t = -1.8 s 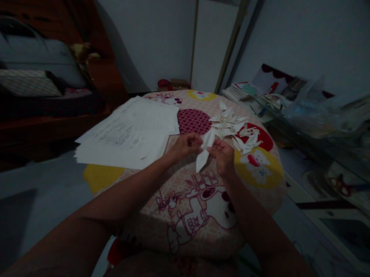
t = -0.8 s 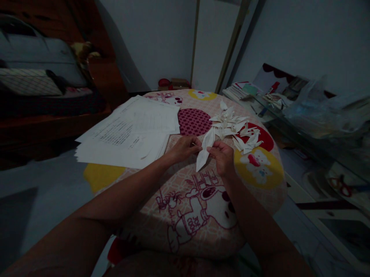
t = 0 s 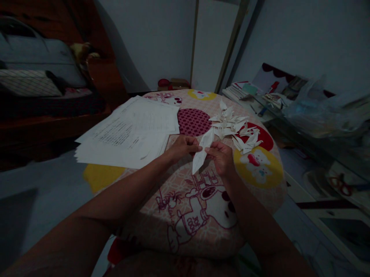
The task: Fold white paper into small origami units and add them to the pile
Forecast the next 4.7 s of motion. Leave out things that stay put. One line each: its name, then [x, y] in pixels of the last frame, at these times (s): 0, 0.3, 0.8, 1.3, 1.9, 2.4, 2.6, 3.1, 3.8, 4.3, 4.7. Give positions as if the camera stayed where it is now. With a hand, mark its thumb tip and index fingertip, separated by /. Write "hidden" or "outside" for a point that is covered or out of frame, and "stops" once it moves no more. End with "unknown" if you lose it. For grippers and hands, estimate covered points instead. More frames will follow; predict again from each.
left hand: [202, 149]/[196, 151] [204, 149]/[195, 152] [203, 148]/[207, 143] [204, 145]/[196, 149] [203, 148]/[201, 149] [205, 146]/[201, 147] [205, 146]/[200, 145] [202, 147]/[201, 146] [202, 146]/[200, 141] stops
right hand: [205, 149]/[207, 146] [205, 149]/[206, 147] [208, 147]/[209, 135] [205, 147]/[206, 146] [206, 149]/[207, 147] [205, 150]/[205, 145] [204, 150]/[204, 145] [208, 149]/[207, 146] [210, 149]/[207, 147] [208, 149]/[206, 148] [210, 146]/[206, 144]

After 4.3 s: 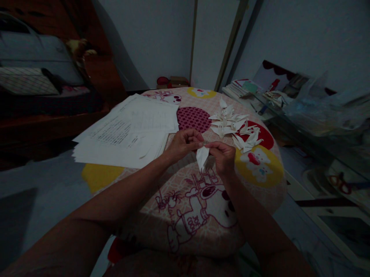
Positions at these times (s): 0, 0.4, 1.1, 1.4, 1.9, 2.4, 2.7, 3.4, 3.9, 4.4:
left hand: [205, 145]/[201, 142] [205, 145]/[200, 141] [203, 145]/[201, 141] [203, 145]/[203, 140] [204, 145]/[203, 141] [203, 145]/[202, 141] [203, 147]/[203, 141] [205, 151]/[198, 153] [201, 144]/[197, 146] [203, 145]/[197, 149]
right hand: [208, 148]/[206, 147] [210, 145]/[206, 143] [206, 147]/[205, 149] [209, 143]/[207, 149] [206, 146]/[204, 148] [205, 146]/[203, 149] [205, 147]/[203, 151] [204, 149]/[204, 151] [199, 151]/[202, 157] [198, 153]/[203, 158]

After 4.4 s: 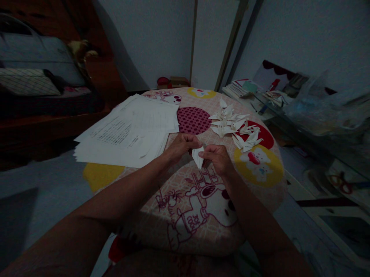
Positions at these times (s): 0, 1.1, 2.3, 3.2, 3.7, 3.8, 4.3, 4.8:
white origami paper crane: [198, 156] [200, 153] [203, 141] [205, 139] [205, 139] [205, 139] [206, 140] [207, 141]
left hand: [203, 144]/[197, 149] [204, 140]/[197, 150] [196, 141]/[197, 138] [197, 142]/[199, 137] stops
right hand: [198, 153]/[203, 158] [201, 151]/[204, 156] [213, 138]/[209, 142] [210, 142]/[208, 133] [207, 144]/[207, 134] stops

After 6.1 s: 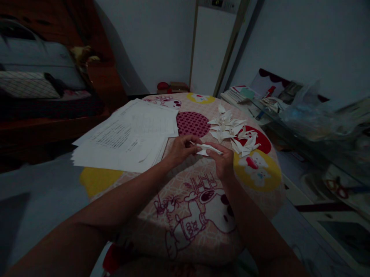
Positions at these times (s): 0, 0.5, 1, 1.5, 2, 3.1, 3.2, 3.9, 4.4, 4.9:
left hand: [202, 150]/[200, 144] [205, 152]/[199, 150] [207, 153]/[197, 153] [207, 152]/[195, 153] [205, 154]/[195, 154] [202, 154]/[197, 157] [202, 155]/[197, 158] [202, 150]/[198, 144] [205, 152]/[209, 145] [207, 152]/[209, 145]
right hand: [206, 151]/[206, 144] [206, 148]/[207, 153] [210, 147]/[213, 137] [212, 148]/[213, 147] [207, 150]/[209, 149] [216, 144]/[214, 149] [215, 145]/[213, 151] [206, 148]/[206, 151] [210, 148]/[209, 155] [209, 147]/[208, 154]

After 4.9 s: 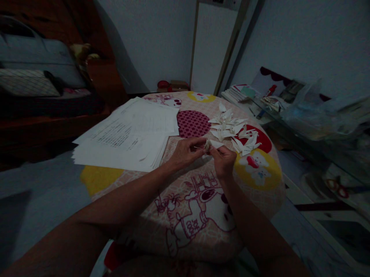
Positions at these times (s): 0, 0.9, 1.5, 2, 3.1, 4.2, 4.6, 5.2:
left hand: [208, 151]/[210, 144] [204, 144]/[204, 146] [205, 142]/[199, 151] [204, 147]/[203, 154] [203, 136]/[203, 150] [201, 132]/[198, 150] stops
right hand: [210, 146]/[209, 153] [208, 145]/[204, 146] [208, 144]/[205, 147] [211, 145]/[210, 152] [214, 140]/[209, 149] [213, 138]/[210, 148] [219, 135]/[211, 150] [228, 133]/[223, 155]

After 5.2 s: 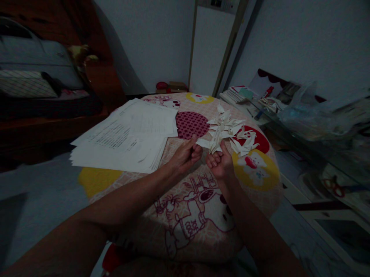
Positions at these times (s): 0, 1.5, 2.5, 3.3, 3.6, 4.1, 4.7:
left hand: [200, 131]/[194, 149] [206, 140]/[199, 152] [203, 137]/[197, 152] [203, 138]/[203, 149] [197, 132]/[199, 149] [206, 141]/[200, 154] [205, 142]/[200, 150]
right hand: [226, 134]/[222, 156] [213, 138]/[213, 156] [218, 137]/[217, 156] [223, 137]/[221, 151] [222, 136]/[221, 153] [215, 140]/[213, 151] [217, 138]/[214, 148]

